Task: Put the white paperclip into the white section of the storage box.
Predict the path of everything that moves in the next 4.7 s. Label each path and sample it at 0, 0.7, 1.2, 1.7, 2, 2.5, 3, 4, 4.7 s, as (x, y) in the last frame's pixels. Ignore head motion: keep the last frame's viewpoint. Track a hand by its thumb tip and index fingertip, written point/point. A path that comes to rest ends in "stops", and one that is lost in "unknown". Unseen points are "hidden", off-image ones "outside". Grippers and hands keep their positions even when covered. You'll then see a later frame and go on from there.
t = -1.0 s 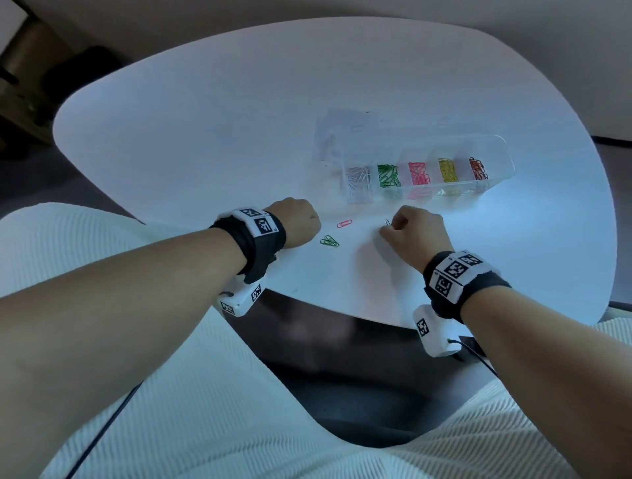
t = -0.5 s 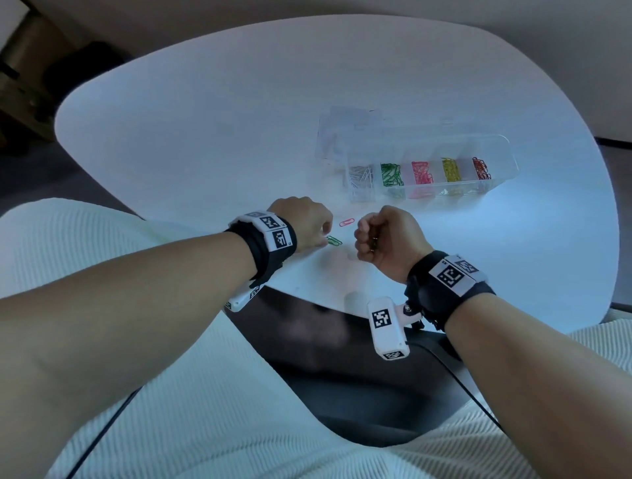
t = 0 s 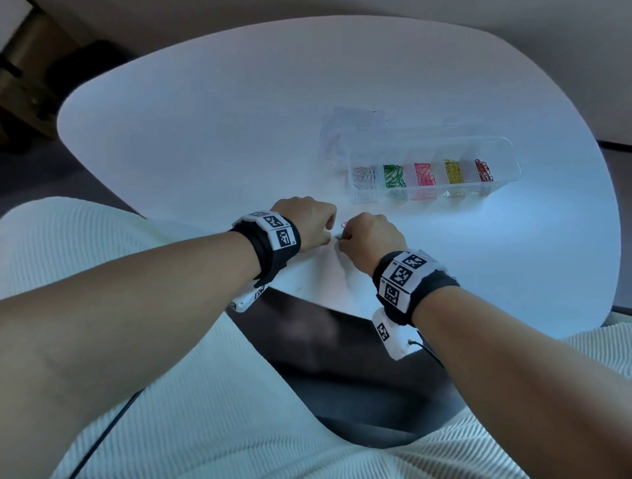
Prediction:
green paperclip: (339, 237) (434, 215) (484, 177) (492, 165) (443, 171) (415, 164) hidden hidden hidden
clear storage box with hinged lid: (431, 171) (431, 171) (431, 171) (431, 171) (431, 171) (431, 171) (431, 171) (413, 174) (410, 180)
left hand: (329, 229)/(329, 222) (345, 229)/(336, 226) (439, 161)/(427, 173) (410, 148)/(411, 168) (356, 148)/(384, 147) (370, 160)/(373, 161) (400, 161)/(400, 158) (337, 134)/(365, 120) (355, 182)/(350, 171)
right hand: (343, 239)/(346, 240) (444, 211)/(431, 212) (489, 181)/(483, 176) (497, 173)/(479, 164) (459, 150)/(435, 159) (444, 127)/(404, 149) (460, 117)/(420, 150) (541, 137)/(504, 157) (445, 216)/(444, 182)

